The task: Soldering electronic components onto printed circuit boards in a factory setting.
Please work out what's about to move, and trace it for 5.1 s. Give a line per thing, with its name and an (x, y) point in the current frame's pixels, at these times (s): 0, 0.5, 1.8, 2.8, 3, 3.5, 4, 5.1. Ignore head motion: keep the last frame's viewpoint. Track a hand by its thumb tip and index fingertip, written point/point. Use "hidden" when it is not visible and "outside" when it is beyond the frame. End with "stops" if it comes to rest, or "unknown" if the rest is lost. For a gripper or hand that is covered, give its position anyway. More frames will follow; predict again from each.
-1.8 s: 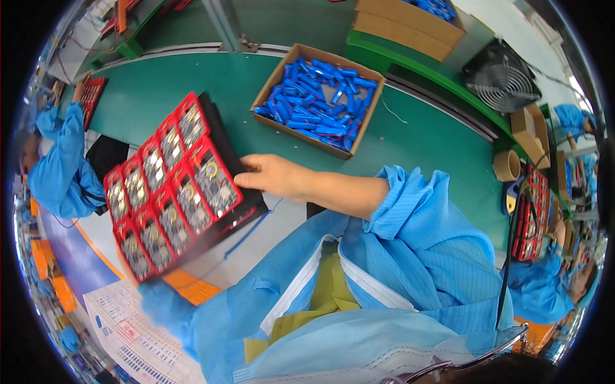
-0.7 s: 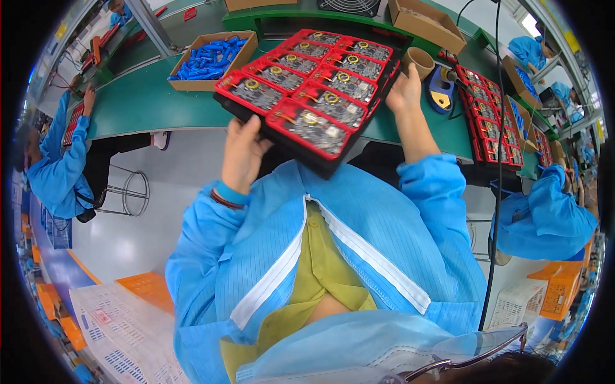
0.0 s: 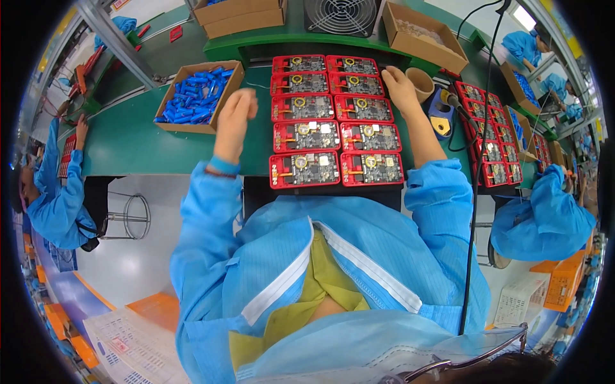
thin solder wire: (258, 85) (258, 85) (289, 64) (282, 87) (277, 80) (273, 96) (270, 131) (277, 131)
black soldering iron: (462, 109) (462, 109) (462, 109) (467, 117) (462, 125) (443, 130) (418, 181) (408, 185)
left hand: (248, 96)/(254, 94) (289, 60)/(287, 58) (308, 104)/(308, 99) (307, 107)/(306, 104) (305, 97)/(307, 92) (300, 121)/(302, 115) (297, 171)/(300, 163) (306, 167)/(310, 161)
right hand: (384, 72)/(388, 69) (384, 83)/(387, 78) (358, 107)/(354, 80) (468, 105)/(458, 103) (461, 123)/(457, 115) (437, 127)/(435, 120) (415, 197)/(412, 184) (395, 187)/(396, 178)

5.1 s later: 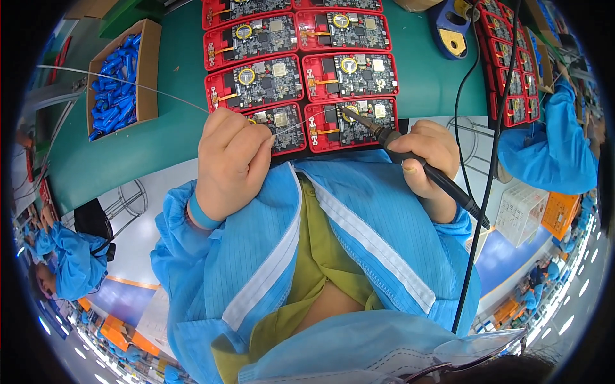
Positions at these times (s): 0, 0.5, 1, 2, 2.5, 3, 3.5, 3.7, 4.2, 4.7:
thin solder wire: (207, 111) (208, 106) (208, 97) (213, 43) (220, 41) (218, 33) (216, 2) (221, 2) (223, 1) outside
black soldering iron: (415, 160) (415, 160) (414, 157) (415, 91) (413, 93) (430, 83) (411, 38) (406, 32) (402, 34) (399, 35)
left hand: (265, 140)/(267, 135) (269, 139)/(271, 133) (276, 133)/(278, 127) (273, 72)/(272, 70) (280, 75)/(279, 72) (275, 56)/(274, 53) (278, 25)/(273, 24) (278, 24)/(274, 22) (280, 21)/(278, 20) (289, 23)/(286, 19)
right hand: (395, 163)/(397, 144) (395, 166)/(396, 147) (396, 165)/(397, 144) (404, 107)/(399, 90) (403, 110)/(400, 92) (428, 101)/(416, 84) (398, 46)/(394, 40) (396, 40)/(392, 36) (387, 42)/(385, 38) (389, 46)/(386, 41)

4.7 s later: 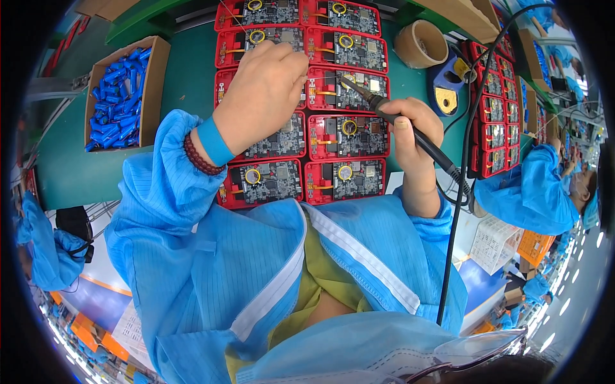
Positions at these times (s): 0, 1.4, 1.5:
thin solder wire: (247, 35) outside outside
black soldering iron: (404, 123) (403, 71) (403, 72)
left hand: (300, 76)/(298, 73) (305, 33)/(301, 31) (305, 33)/(302, 31)
right hand: (390, 117)/(388, 110) (391, 58)/(383, 55) (390, 58)/(382, 55)

